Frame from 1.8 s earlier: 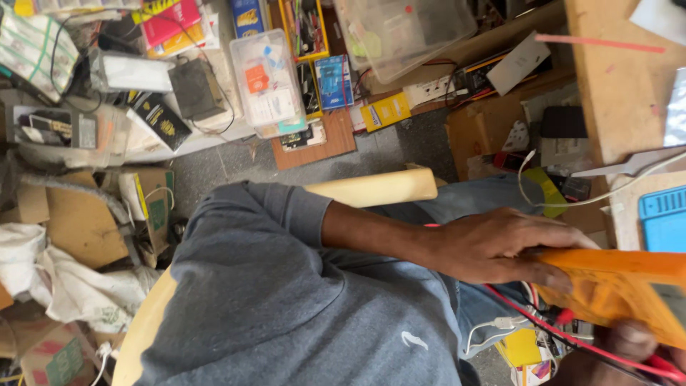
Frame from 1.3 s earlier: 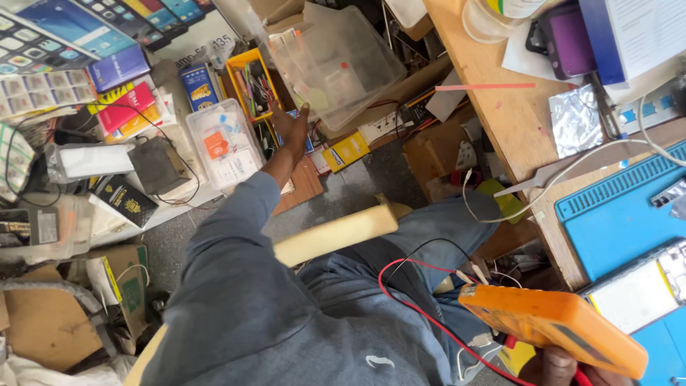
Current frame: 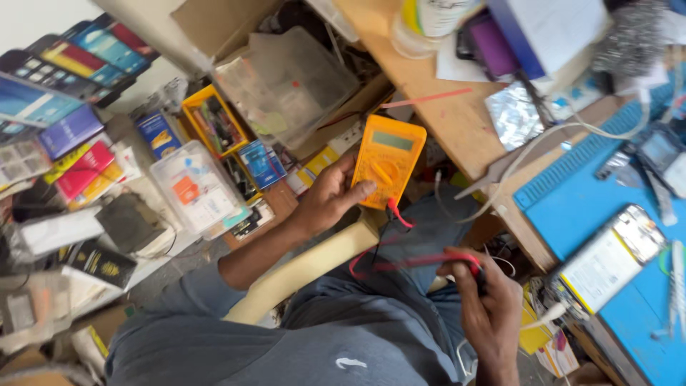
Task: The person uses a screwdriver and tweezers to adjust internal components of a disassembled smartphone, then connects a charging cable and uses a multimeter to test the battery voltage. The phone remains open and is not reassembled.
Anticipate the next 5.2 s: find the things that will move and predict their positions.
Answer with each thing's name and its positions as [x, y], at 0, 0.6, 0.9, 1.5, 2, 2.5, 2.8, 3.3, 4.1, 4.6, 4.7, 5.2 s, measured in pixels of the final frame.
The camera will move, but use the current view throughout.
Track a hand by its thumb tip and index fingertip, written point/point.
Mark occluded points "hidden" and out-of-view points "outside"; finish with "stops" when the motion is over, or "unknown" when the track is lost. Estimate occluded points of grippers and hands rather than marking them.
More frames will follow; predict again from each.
orange digital multimeter: [386, 163] [546, 193] [565, 200] [542, 188] stops
red test probe with lead: [461, 258] outside outside outside outside outside [541, 253] [653, 266] [653, 258] stops
black test probe with lead: [479, 279] outside outside outside outside outside outside outside [684, 302] stops
left hand: [376, 184]/[383, 162] [545, 232]/[576, 182] [552, 249]/[623, 188] [496, 232]/[560, 229] [501, 254]/[564, 236] [574, 366]/[600, 369] [581, 276]/[609, 272] [660, 272]/[677, 263] [653, 263]/[665, 253] stops
right hand: [463, 270]/[461, 255] outside outside outside outside outside/[595, 351] outside [670, 287]/[674, 282] [664, 281]/[670, 279] stops

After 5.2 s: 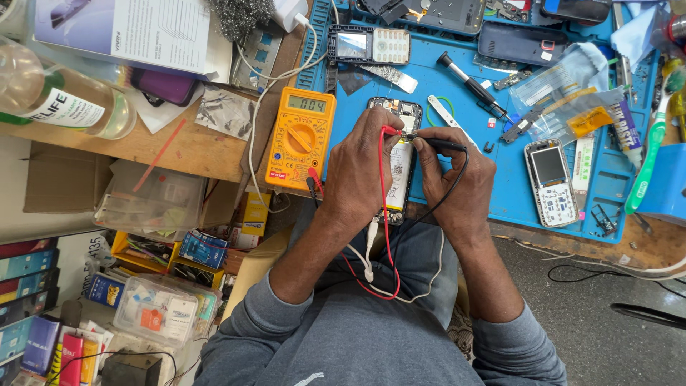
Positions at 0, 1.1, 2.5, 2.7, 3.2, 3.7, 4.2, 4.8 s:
red test probe with lead: [391, 132] [393, 128] [403, 133] [404, 134] [404, 133] [406, 134] [405, 137] [410, 133]
black test probe with lead: [442, 143] [476, 141] [461, 144] stops
left hand: [397, 137]/[393, 122] [396, 134]/[396, 119] [404, 141]/[405, 125] [408, 140]/[405, 126] [409, 140]/[406, 124] [410, 140]/[406, 127] [408, 144]/[407, 129] [405, 138]/[410, 123]
right hand: [417, 139]/[423, 133] [443, 133]/[447, 130] [437, 136]/[440, 137] [436, 136]/[439, 137] [436, 135]/[441, 136] [437, 135]/[441, 134] [438, 137]/[440, 137] [439, 131]/[443, 132]

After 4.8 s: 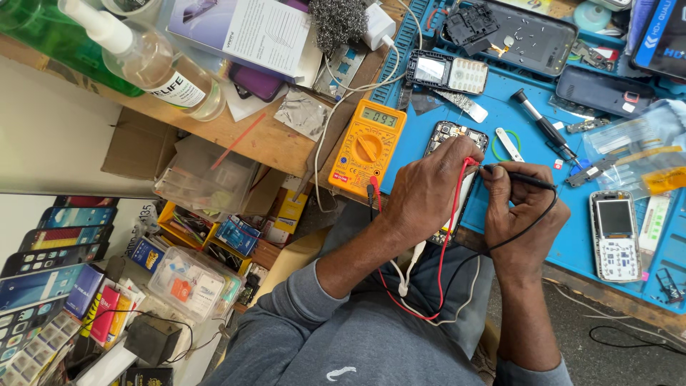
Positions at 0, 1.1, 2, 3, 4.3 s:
red test probe with lead: [471, 162] [267, 188] [250, 188] [249, 195] [251, 206]
black test probe with lead: [522, 178] [490, 199] [456, 155] [456, 163] hidden
left hand: [464, 166]/[473, 153] [293, 175]/[274, 172] [269, 177]/[256, 173] [268, 186]/[254, 182] [267, 196]/[257, 193]
right hand: [499, 165]/[503, 167] [482, 176]/[477, 168] [447, 190]/[438, 170] [455, 195]/[442, 178] [456, 191]/[447, 177]

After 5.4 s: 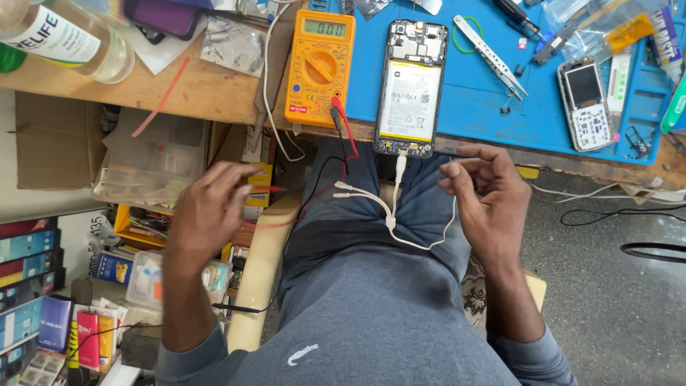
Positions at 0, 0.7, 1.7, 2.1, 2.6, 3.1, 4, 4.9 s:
opened smartphone with exposed battery: [411, 89] [411, 89] [423, 138] [437, 149] [431, 156] [430, 164] [439, 206] [477, 242]
white multi-head charging cable: [391, 221] [391, 221] [414, 242] [421, 245] [424, 248] [427, 255] [465, 309] [488, 351]
left hand: [246, 190]/[253, 174] [377, 159]/[395, 162] [424, 115]/[434, 103] [437, 130]/[446, 118] [443, 127]/[447, 115] [454, 131]/[449, 118] [446, 244]/[499, 206] outside/[525, 313]
right hand: [445, 166]/[453, 152] [434, 165]/[449, 156] [428, 198]/[434, 177] [425, 204]/[432, 185] [424, 211]/[430, 193] [427, 220]/[432, 204] [457, 275]/[457, 250] [508, 300]/[531, 297]

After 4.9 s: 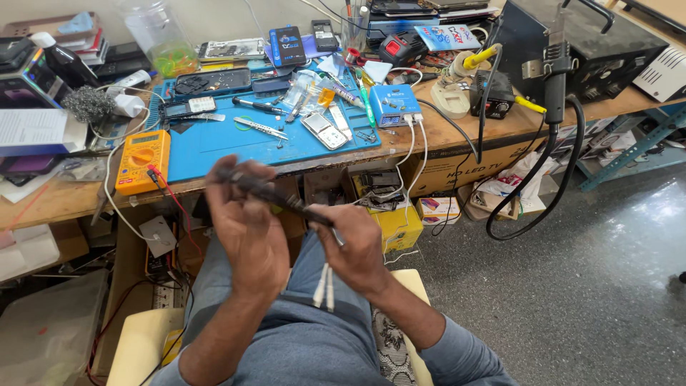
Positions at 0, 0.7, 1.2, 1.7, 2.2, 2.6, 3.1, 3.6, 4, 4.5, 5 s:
opened smartphone with exposed battery: [273, 194] [317, 169] [312, 176] [304, 182] [300, 185] [301, 186] [319, 171] [313, 175] stops
white multi-head charging cable: [325, 281] [345, 256] stops
left hand: [253, 200]/[235, 158] [314, 131]/[318, 116] [309, 142]/[311, 130] [304, 151]/[306, 141] [305, 155]/[303, 145] [305, 155]/[303, 146] [325, 193]/[322, 183] [322, 202]/[319, 201] [322, 204]/[321, 201] [320, 208]/[319, 206] [320, 208]/[318, 207]
right hand: [315, 225]/[318, 205] [321, 208]/[321, 199] [317, 213]/[317, 204] [312, 220]/[312, 212] [311, 223]/[310, 215] [311, 227]/[309, 214] [320, 213]/[319, 201] stops

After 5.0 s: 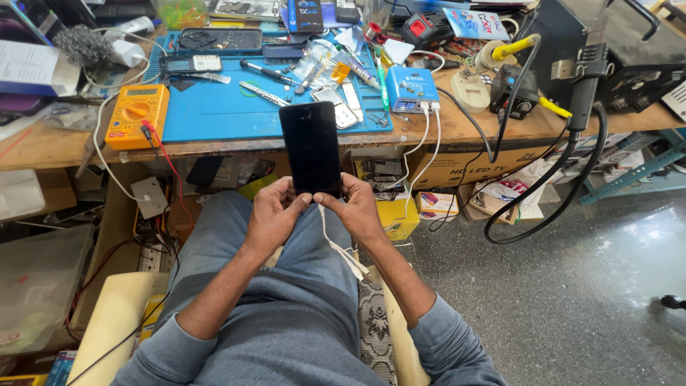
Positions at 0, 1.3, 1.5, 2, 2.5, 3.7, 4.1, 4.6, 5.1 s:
left hand: [317, 188]/[315, 187] [319, 102]/[325, 92] [332, 93]/[337, 85] [317, 96]/[321, 87] [312, 104]/[309, 92] [304, 107]/[302, 102] [308, 106]/[305, 102] [315, 105]/[317, 95] [315, 107]/[316, 97]

